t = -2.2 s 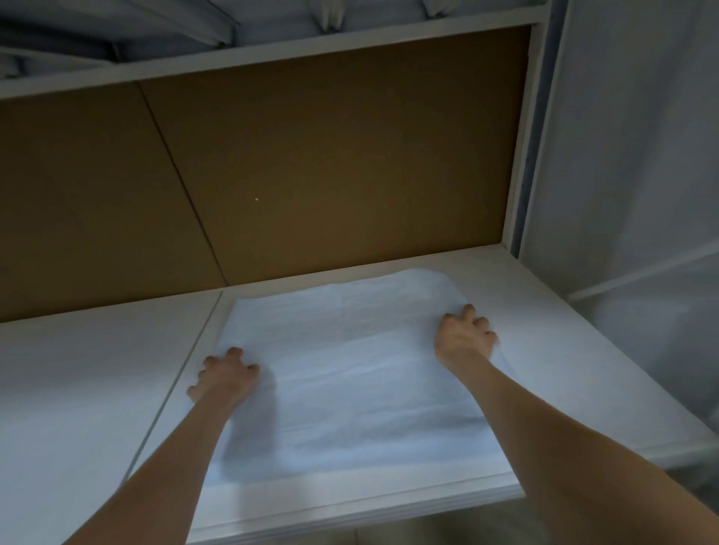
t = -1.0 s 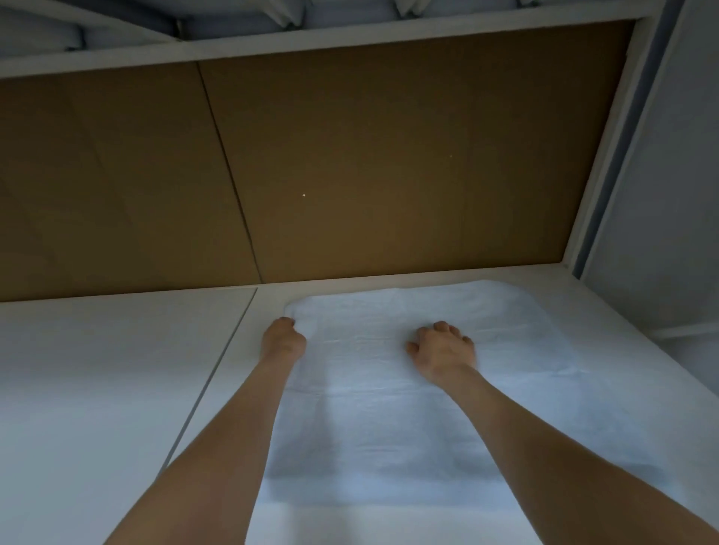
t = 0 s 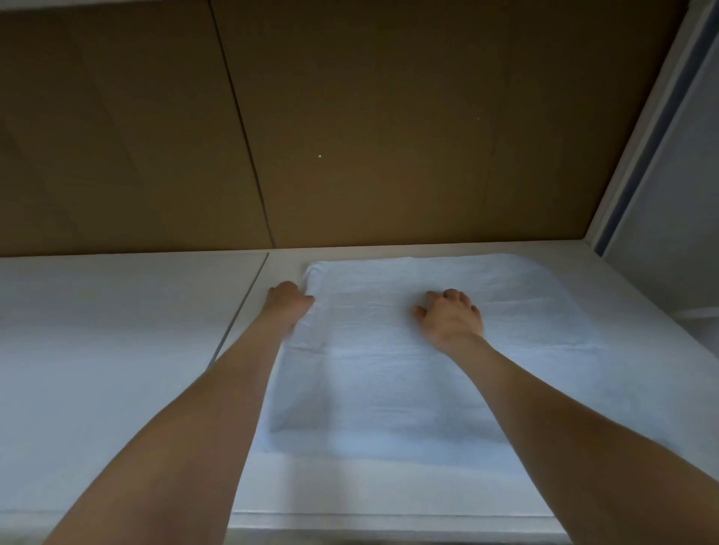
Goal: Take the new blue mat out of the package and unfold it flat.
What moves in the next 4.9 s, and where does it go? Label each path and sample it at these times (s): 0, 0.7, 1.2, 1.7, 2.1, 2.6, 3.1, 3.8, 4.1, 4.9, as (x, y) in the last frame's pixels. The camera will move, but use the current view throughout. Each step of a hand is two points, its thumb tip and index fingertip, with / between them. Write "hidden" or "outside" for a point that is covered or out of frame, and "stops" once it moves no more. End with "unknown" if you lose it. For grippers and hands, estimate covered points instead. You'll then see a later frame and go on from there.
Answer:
light blue mat: (438, 348) (444, 349) (441, 349) (443, 360) (459, 364) (464, 371) (458, 368) (453, 377) (453, 369) (428, 358)
left hand: (310, 294)/(295, 299) (290, 366)/(280, 359) (284, 363)/(285, 364) (266, 413)/(250, 408) (376, 402)/(369, 386) (358, 456)/(370, 437) (373, 446)/(388, 414) (329, 451)/(333, 411) (442, 447)/(441, 418) (457, 293)/(452, 265)
right hand: (418, 304)/(431, 299) (423, 355)/(440, 344) (423, 359)/(437, 344) (503, 399)/(509, 383) (538, 447)/(548, 417) (612, 440)/(585, 414) (611, 462)/(578, 421) (608, 459)/(588, 423) (563, 458)/(554, 426) (481, 284)/(494, 256)

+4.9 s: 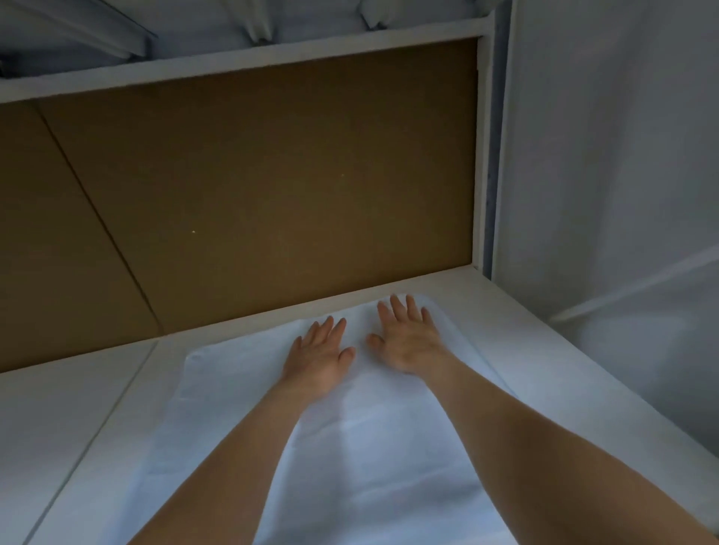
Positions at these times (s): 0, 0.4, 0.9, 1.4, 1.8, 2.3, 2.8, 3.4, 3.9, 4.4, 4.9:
light blue mat: (331, 421) (328, 414) (328, 416) (330, 414) (336, 415) (334, 410) (340, 410) (332, 416) (334, 421) (330, 449) (330, 448)
left hand: (349, 345)/(342, 316) (373, 342)/(364, 319) (361, 342)/(356, 322) (332, 338)/(318, 316) (300, 359)/(292, 338) (319, 361)/(316, 337) (253, 401)/(239, 381) (259, 443)/(248, 410) (275, 470)/(263, 435) (422, 523)/(418, 483) (381, 507)/(403, 468)
right hand: (370, 329)/(382, 298) (377, 329)/(393, 302) (387, 326)/(406, 311) (386, 317)/(412, 294) (358, 339)/(369, 319) (330, 355)/(332, 332) (384, 361)/(401, 337) (393, 401)/(401, 368) (398, 432)/(407, 389) (476, 519)/(472, 483) (506, 482)/(473, 459)

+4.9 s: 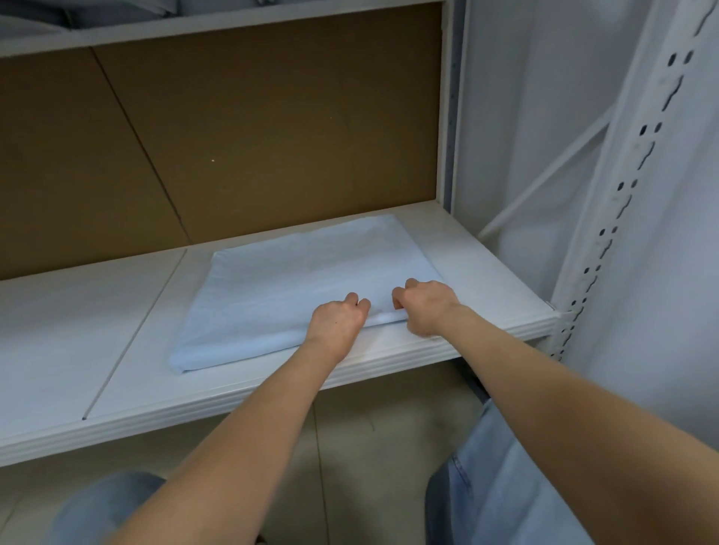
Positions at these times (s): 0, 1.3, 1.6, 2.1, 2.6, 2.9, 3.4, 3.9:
left hand: (341, 319)/(356, 304) (239, 345)/(245, 332) (235, 351)/(245, 331) (392, 319)/(393, 300) (398, 320)/(406, 304) (349, 320)/(352, 299) (295, 343)/(290, 328) (342, 246)/(339, 229)
right hand: (415, 308)/(400, 301) (344, 329)/(347, 318) (351, 328)/(346, 317) (425, 315)/(417, 301) (434, 312)/(425, 295) (359, 310)/(362, 301) (335, 323)/(351, 316) (363, 241)/(373, 221)

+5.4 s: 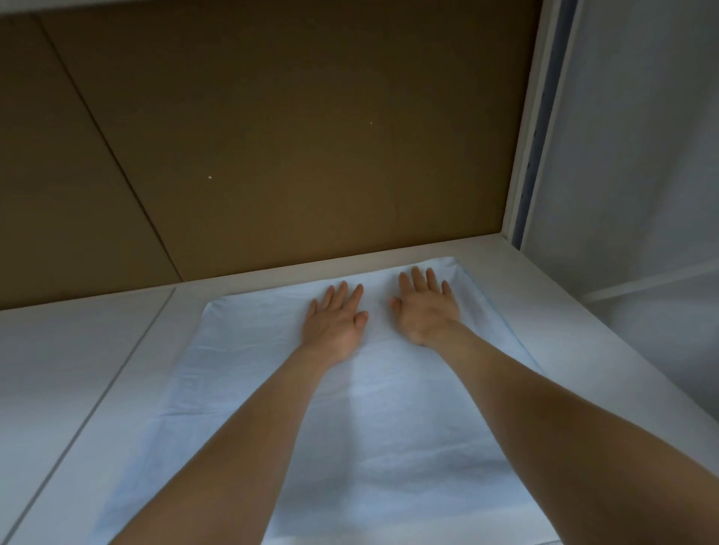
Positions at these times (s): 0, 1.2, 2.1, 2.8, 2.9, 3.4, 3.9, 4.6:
light blue mat: (343, 382) (359, 381) (357, 383) (359, 377) (359, 377) (343, 376) (340, 383) (339, 383)
left hand: (362, 309)/(358, 283) (302, 329)/(299, 305) (250, 377)/(243, 342) (256, 379)/(246, 346) (256, 380)/(246, 346) (314, 357)/(304, 322) (416, 363)/(406, 330) (415, 365)/(406, 331)
right hand: (394, 295)/(404, 270) (310, 327)/(316, 300) (268, 375)/(280, 337) (268, 376)/(281, 341) (267, 376)/(280, 341) (359, 350)/(366, 315) (424, 357)/(433, 323) (424, 360)/(430, 324)

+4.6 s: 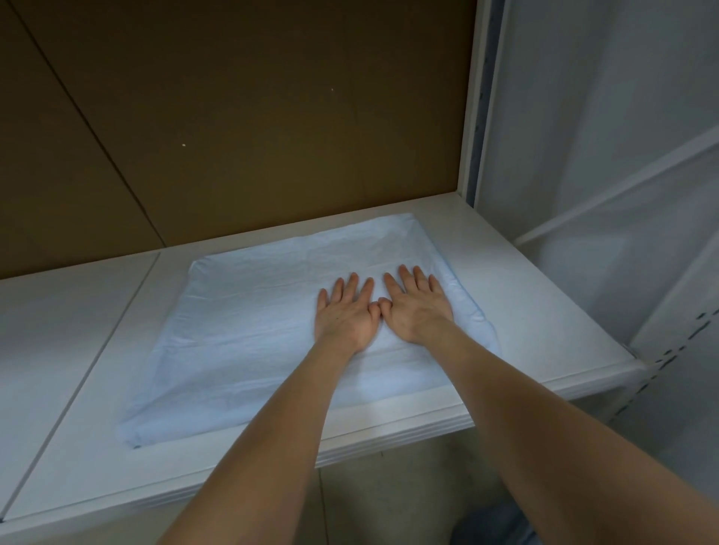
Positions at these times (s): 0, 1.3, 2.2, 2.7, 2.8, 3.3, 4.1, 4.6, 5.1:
light blue mat: (312, 318) (320, 312) (314, 314) (314, 317) (313, 318) (316, 317) (316, 326) (315, 325) (328, 320)
left hand: (374, 299)/(368, 274) (264, 333)/(260, 307) (251, 321)/(238, 306) (350, 301)/(344, 278) (352, 302)/(345, 278) (344, 280)/(333, 258) (337, 263)/(325, 246) (331, 261)/(315, 245) (298, 270)/(291, 252)
right hand: (382, 294)/(388, 268) (271, 339)/(288, 303) (362, 305)/(381, 279) (363, 293)/(375, 268) (364, 294)/(376, 268) (356, 274)/(370, 247) (356, 249)/(378, 232) (356, 246)/(383, 229) (301, 263)/(306, 242)

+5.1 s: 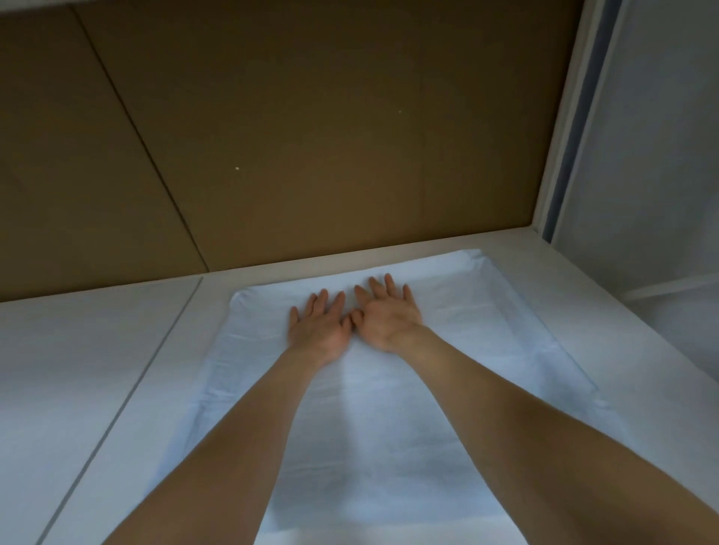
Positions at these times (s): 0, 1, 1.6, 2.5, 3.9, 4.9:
light blue mat: (380, 374) (392, 372) (391, 379) (395, 371) (367, 371) (366, 374)
left hand: (348, 312)/(340, 289) (298, 355)/(286, 326) (239, 309)/(233, 302) (239, 305)/(224, 292) (424, 320)/(412, 296) (456, 372)/(438, 337)
right hand: (354, 305)/(358, 279) (324, 348)/(336, 317) (280, 312)/(292, 310) (276, 313)/(286, 296) (433, 316)/(444, 290) (463, 367)/(468, 331)

